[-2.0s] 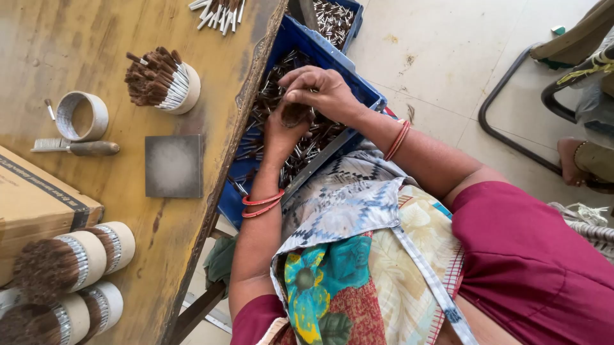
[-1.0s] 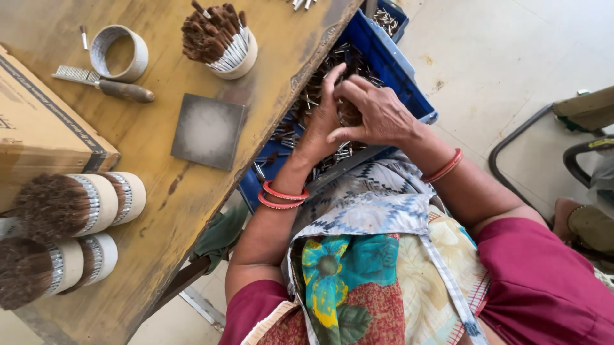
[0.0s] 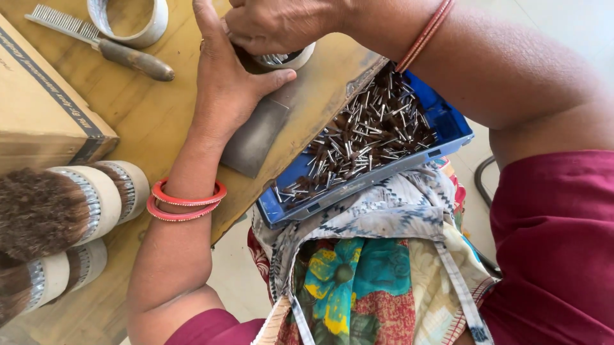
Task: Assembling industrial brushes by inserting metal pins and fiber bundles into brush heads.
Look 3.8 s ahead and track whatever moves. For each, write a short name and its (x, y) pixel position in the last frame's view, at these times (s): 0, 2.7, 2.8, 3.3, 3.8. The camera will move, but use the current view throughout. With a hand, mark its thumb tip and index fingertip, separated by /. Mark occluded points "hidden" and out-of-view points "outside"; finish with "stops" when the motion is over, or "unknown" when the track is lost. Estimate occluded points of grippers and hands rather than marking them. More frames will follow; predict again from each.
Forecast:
small bunch of metal-ferruled brush heads: hidden (284, 6) (276, 11) (268, 32) (294, 46)
left hand: (292, 74)/outside (284, 45)/outside (293, 47)/outside (278, 38)/(266, 31) (287, 57)/(275, 27)
right hand: (248, 44)/(254, 36) (301, 26)/(297, 18) (301, 26)/(297, 18) (284, 45)/(267, 14) (307, 31)/(293, 23)

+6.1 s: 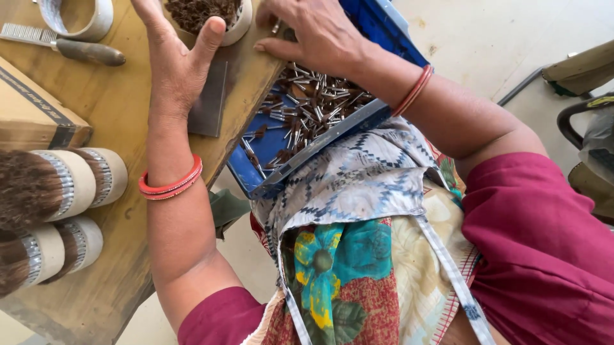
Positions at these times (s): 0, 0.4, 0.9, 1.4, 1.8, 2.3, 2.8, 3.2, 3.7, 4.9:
bundle of brown brush heads with metal ferrules: hidden hidden hidden hidden (341, 67) (333, 71) (319, 70) (325, 74) (324, 75) (318, 77)
blue plastic crate of loose brush heads: (321, 103) (318, 88) (340, 87) (338, 92) (337, 99) stops
left hand: (221, 38)/outside (202, 59)/(127, 10) (332, 91)/(313, 43) (355, 100)/(333, 61) (347, 83)/(341, 81) (345, 76)/(345, 80) (334, 73)/(326, 71) (325, 57)/(335, 68) (340, 76)/(336, 70) (311, 54)/(321, 59)
right hand: (269, 44)/(276, 33) (335, 94)/(362, 88) (341, 158)/(361, 128) (364, 130)/(367, 124) (332, 140)/(329, 117) (340, 63)/(341, 50) (329, 64)/(332, 40) (339, 61)/(333, 54) (331, 67)/(326, 58) (341, 91)/(332, 82)

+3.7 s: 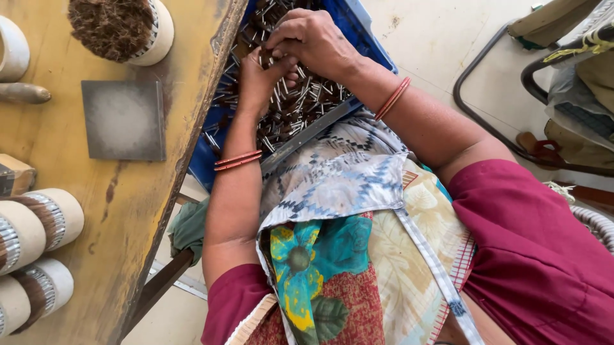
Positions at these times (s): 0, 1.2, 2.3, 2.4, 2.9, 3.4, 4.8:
bundle of brown brush heads with metal ferrules: (273, 59) (267, 62) (264, 58) (268, 66) (269, 61) (267, 54) (261, 52)
left hand: (293, 57)/(289, 50) (257, 36)/(270, 40) (264, 35)/(273, 29) (268, 40)/(275, 32) (288, 52)/(290, 40) (285, 51)/(290, 41) (261, 34)/(269, 33)
right hand: (278, 50)/(270, 41) (291, 77)/(279, 68) (278, 67)/(269, 45) (276, 95)/(255, 48) (278, 94)/(260, 56) (291, 86)/(268, 63) (287, 73)/(270, 67)

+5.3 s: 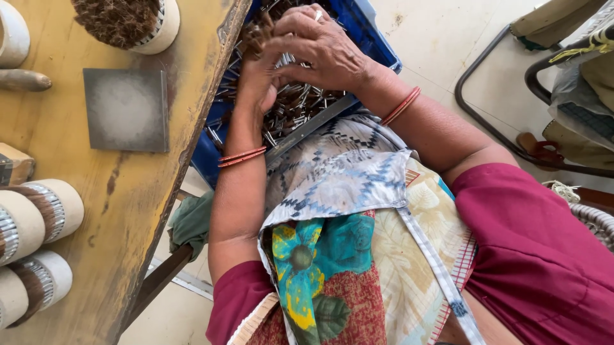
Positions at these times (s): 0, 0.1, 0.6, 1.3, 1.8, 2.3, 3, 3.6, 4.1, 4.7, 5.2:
bundle of brown brush heads with metal ferrules: (265, 44) (274, 46) (286, 51) (271, 40) (274, 57) (268, 62) (273, 62) (270, 66) (271, 55) (271, 69) (271, 64)
left hand: (277, 36)/(285, 32) (288, 46)/(289, 32) (305, 55)/(296, 41) (302, 49)/(289, 25) (288, 55)/(285, 41) (281, 62)/(281, 52) (292, 55)/(286, 36) (289, 60)/(281, 43) (277, 49)/(277, 38) (297, 69)/(288, 45) (301, 65)/(283, 41)
right hand: (279, 75)/(271, 50) (281, 66)/(267, 33) (283, 40)/(281, 31) (305, 12)/(303, 4) (279, 69)/(276, 49) (273, 78)/(269, 65) (283, 94)/(268, 41) (282, 94)/(259, 55) (291, 51)/(286, 43) (288, 96)/(255, 57) (291, 95)/(255, 57)

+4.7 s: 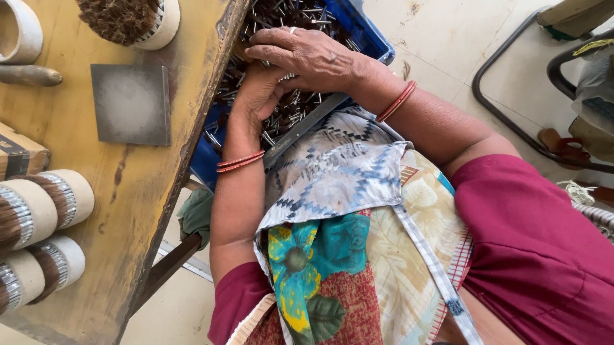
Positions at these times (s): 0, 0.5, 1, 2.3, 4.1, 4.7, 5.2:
cardboard ring packed with brush heads: (129, 19) (129, 19) (129, 19) (129, 19) (71, 18) outside outside
bundle of brown brush heads with metal ferrules: (265, 61) (266, 56) (286, 49) (307, 28) hidden hidden hidden
left hand: (292, 61)/(284, 38) (297, 58)/(279, 33) (304, 60)/(275, 12) (197, 22)/outside (174, 30)/outside (167, 29)/outside (153, 7)/outside
right hand: (282, 89)/(246, 49) (286, 88)/(246, 49) (288, 70)/(280, 31) (287, 44)/(288, 34) (143, 82)/outside outside outside

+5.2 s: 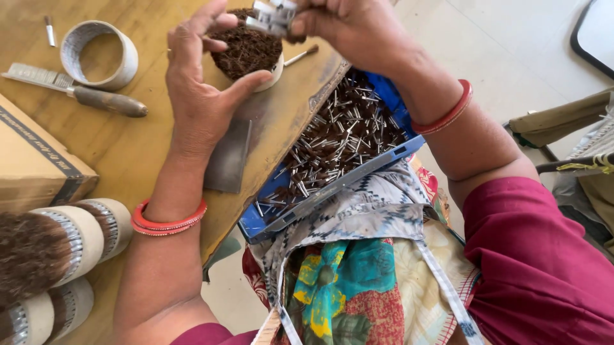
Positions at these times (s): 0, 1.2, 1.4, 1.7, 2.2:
cardboard ring packed with brush heads: (248, 52) (241, 64) (238, 66) (237, 69) (246, 72)
single brush head with metal ferrule: (301, 55) (282, 77) hidden hidden hidden
left hand: (273, 69)/(222, 16) (270, 97)/(198, 31) (265, 93)/(200, 33) (269, 94)/(213, 39) (280, 102)/(224, 44)
right hand: (294, 17)/(291, 16) (299, 92)/(281, 90) (287, 96)/(262, 90) (279, 96)/(259, 86) (269, 92)/(261, 87)

